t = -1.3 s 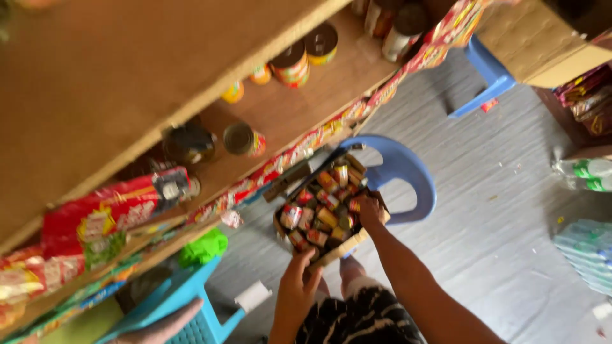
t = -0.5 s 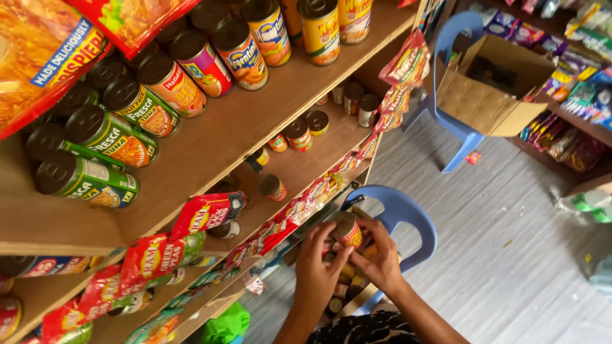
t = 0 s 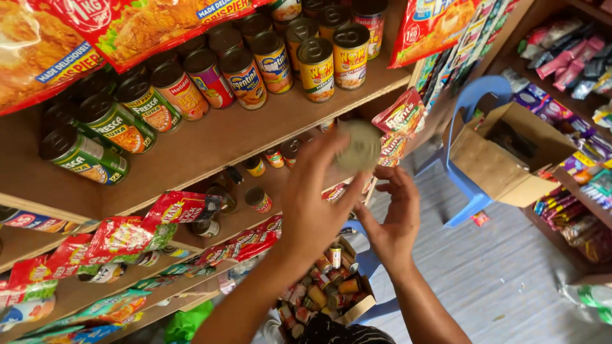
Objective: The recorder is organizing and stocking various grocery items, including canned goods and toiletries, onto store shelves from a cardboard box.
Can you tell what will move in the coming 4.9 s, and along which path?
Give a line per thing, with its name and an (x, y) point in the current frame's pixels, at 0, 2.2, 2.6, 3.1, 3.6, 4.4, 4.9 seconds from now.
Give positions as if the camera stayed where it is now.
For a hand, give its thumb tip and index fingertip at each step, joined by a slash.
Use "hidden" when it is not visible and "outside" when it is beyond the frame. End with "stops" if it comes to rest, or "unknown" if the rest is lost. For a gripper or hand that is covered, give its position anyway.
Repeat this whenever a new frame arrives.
small red and yellow can: hidden hidden hidden (315, 247) (315, 247) (320, 247) (330, 244)
left hand: (363, 171)/(339, 131) outside (341, 208)/(333, 173) (295, 284)/(291, 275) (320, 276)/(313, 272) (327, 255)/(314, 255) (336, 257)/(327, 241)
right hand: (352, 206)/(390, 172) (366, 214)/(367, 196) (340, 230)/(339, 207) (323, 260)/(318, 243) (332, 265)/(328, 249) (345, 270)/(343, 254) (338, 269)/(342, 240)

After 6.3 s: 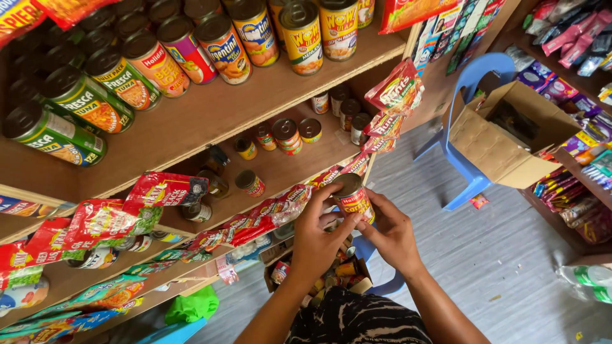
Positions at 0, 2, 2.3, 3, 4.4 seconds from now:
right hand: (356, 224)/(358, 191) (359, 236)/(355, 218) (353, 238)/(349, 219) (338, 247)/(334, 228) (359, 249)/(357, 243)

